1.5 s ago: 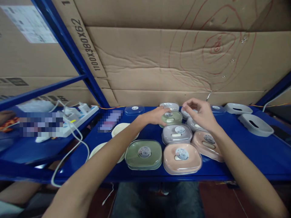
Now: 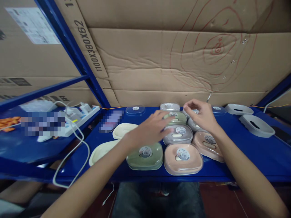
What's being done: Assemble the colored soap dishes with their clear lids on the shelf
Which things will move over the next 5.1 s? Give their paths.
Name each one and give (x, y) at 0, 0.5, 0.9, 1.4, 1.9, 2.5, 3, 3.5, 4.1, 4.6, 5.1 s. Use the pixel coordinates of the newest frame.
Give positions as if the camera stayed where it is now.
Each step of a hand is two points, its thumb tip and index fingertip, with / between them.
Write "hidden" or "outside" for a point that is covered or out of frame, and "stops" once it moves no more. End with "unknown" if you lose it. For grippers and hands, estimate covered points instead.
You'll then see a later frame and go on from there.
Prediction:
green soap dish with clear lid: (145, 156) (145, 156) (145, 156) (146, 152) (155, 124) (155, 111) (152, 109) stops
cream soap dish tray: (105, 153) (105, 153) (105, 153) (105, 153) (105, 153) (105, 153) (105, 153) (98, 160) (131, 142) (129, 143) (123, 148)
cream soap dish tray: (126, 131) (126, 131) (126, 131) (126, 131) (127, 124) (139, 121) stops
gray slotted soap dish body: (257, 126) (257, 126) (257, 126) (257, 126) (257, 126) (257, 126) (257, 126) (257, 126) (257, 126) (257, 126) (248, 127)
pink soap dish with clear lid: (209, 145) (209, 145) (211, 146) (212, 144) (215, 145) stops
left hand: (173, 130)/(176, 119) (190, 174)/(193, 146) (194, 182)/(193, 146) (154, 162)/(155, 140) (159, 126)/(157, 114) (158, 111)/(156, 103) (144, 111)/(140, 107) (126, 147)/(130, 133) (150, 132)/(146, 125) (135, 148)/(138, 138) (131, 152)/(130, 135)
right hand: (183, 106)/(184, 109) (186, 105)/(187, 107) (204, 137)/(200, 129) (211, 152)/(207, 139) (186, 167)/(182, 156) (186, 167)/(182, 156) (186, 168)/(182, 154) (186, 168)/(184, 154) (186, 169)/(184, 153) (254, 123)/(265, 117) (241, 128)/(255, 127)

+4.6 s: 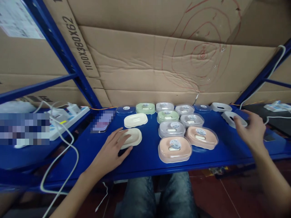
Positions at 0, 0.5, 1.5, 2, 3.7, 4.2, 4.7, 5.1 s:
cream soap dish tray: (129, 137) (124, 143) (125, 119) (122, 122) (94, 103) hidden hidden hidden
gray slotted soap dish body: (234, 119) (228, 122) (145, 122) (142, 122) (105, 103) (133, 117) (135, 123) (136, 125)
clear lid with round sticker: (126, 110) (126, 110) (126, 110) (126, 110) (127, 97) (137, 114) (140, 121) (142, 122)
left hand: (130, 146)/(133, 136) (127, 150)/(126, 133) (146, 138)/(145, 113) (140, 125)/(143, 117) (86, 104)/(94, 99) (124, 105)/(138, 109) (136, 114)/(142, 114) (139, 118)/(144, 115)
right hand: (232, 118)/(240, 113) (223, 123)/(234, 122) (148, 139)/(145, 121) (148, 138)/(142, 121) (121, 99)/(128, 89) (136, 124)/(135, 103) (140, 132)/(136, 110) (142, 135)/(136, 113)

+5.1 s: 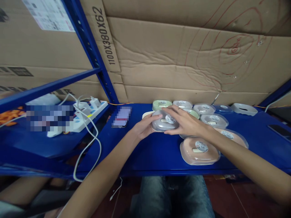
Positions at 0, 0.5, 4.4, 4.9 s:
cream soap dish tray: (146, 115) (146, 115) (157, 113) (156, 114)
gray slotted soap dish body: (164, 122) (162, 122) (162, 135) (162, 135)
clear lid with round sticker: (165, 120) (163, 120) (166, 126) (166, 126)
left hand: (164, 115)/(166, 112) (163, 116)/(164, 112) (161, 119)/(161, 121) (160, 118)/(161, 121)
right hand: (165, 133)/(159, 110) (163, 131)/(158, 109) (220, 116)/(228, 112) unknown

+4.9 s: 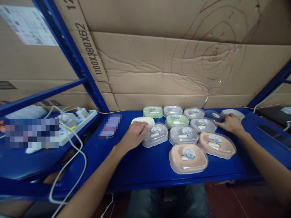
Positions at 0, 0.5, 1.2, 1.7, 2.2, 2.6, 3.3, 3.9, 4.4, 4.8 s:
cream soap dish tray: (143, 122) (143, 122) (145, 122) hidden hidden hidden (131, 123) (131, 123) (139, 122) (145, 122)
gray slotted soap dish body: (233, 115) (236, 117) (252, 114) (163, 110) (143, 120) (149, 131) (150, 131) (150, 131) (161, 120) (177, 117)
clear lid with round sticker: (216, 116) (219, 116) (229, 112) (147, 125) (146, 123) (154, 128) (153, 130) (152, 129) (163, 118) (178, 115)
left hand: (149, 126)/(150, 128) (149, 126)/(150, 128) (147, 123)/(148, 124) (136, 111)/(150, 118) (136, 113)/(149, 117) (139, 115)/(149, 117) (142, 125)/(153, 121) (143, 128)/(151, 123) (136, 112)/(143, 116) (139, 129)/(143, 122)

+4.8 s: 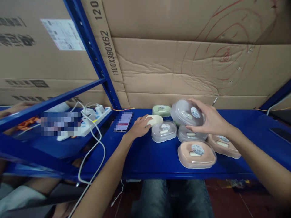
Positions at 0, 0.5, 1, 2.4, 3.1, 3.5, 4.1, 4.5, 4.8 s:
cream soap dish tray: (155, 120) (145, 113) hidden hidden hidden hidden hidden hidden hidden
gray slotted soap dish body: (164, 132) (164, 132) (164, 132) (164, 132) (155, 136) (161, 136) stops
gray slotted soap dish body: (187, 114) (185, 116) (167, 124) (149, 110) (162, 120) (165, 119) stops
clear lid with round sticker: (165, 130) (165, 130) (165, 130) (165, 130) (156, 133) (161, 134) (159, 132) stops
clear lid with round sticker: (188, 113) (186, 115) (169, 123) (150, 108) (162, 118) (165, 118) stops
pink soap dish with clear lid: (224, 145) (224, 145) (224, 145) (224, 145) (224, 145) (224, 145) (232, 144) (241, 147) (247, 149)
left hand: (149, 125)/(152, 120) (147, 121)/(142, 109) (168, 138)/(165, 111) (143, 107)/(144, 107) (151, 114)/(153, 112) (164, 127)/(162, 118) (185, 153)/(183, 131) (202, 170)/(205, 147) (200, 169)/(206, 147)
right hand: (187, 127)/(186, 100) (185, 129)/(183, 101) (172, 138)/(165, 110) (165, 118)/(167, 109) (160, 145)/(158, 130) (175, 164)/(171, 135) (202, 165)/(204, 138) (208, 167)/(208, 143) (211, 169)/(214, 143)

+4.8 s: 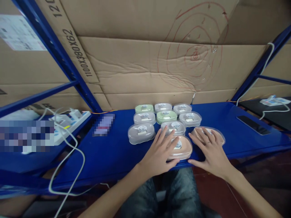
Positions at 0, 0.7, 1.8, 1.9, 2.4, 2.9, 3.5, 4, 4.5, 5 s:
pink soap dish with clear lid: (177, 148) (214, 135) (199, 107) (199, 106) (193, 105) stops
pink soap dish with clear lid: (209, 136) (239, 131) (219, 108) (220, 107) (212, 105) (215, 112) (202, 112) stops
gray soap dish with clear lid: (174, 128) (171, 129) (170, 129) (170, 129) (171, 129) (170, 129) (171, 129) (172, 128) (173, 129) (196, 127)
left hand: (177, 160)/(181, 139) (201, 145)/(193, 129) (191, 133)/(184, 118) (191, 133)/(184, 119) (192, 131)/(186, 116) (190, 130)/(186, 117) (190, 129)/(185, 117) (193, 127)/(186, 120) (172, 135)/(172, 128) (191, 133)/(196, 125)
right hand: (188, 159)/(189, 135) (219, 145)/(219, 128) (204, 105)/(202, 103) (203, 104)/(203, 102) (202, 102)/(203, 101) (211, 108)/(212, 109) (196, 109)/(198, 109) (195, 109)/(196, 108) (197, 107)/(197, 106) (209, 104)/(206, 106)

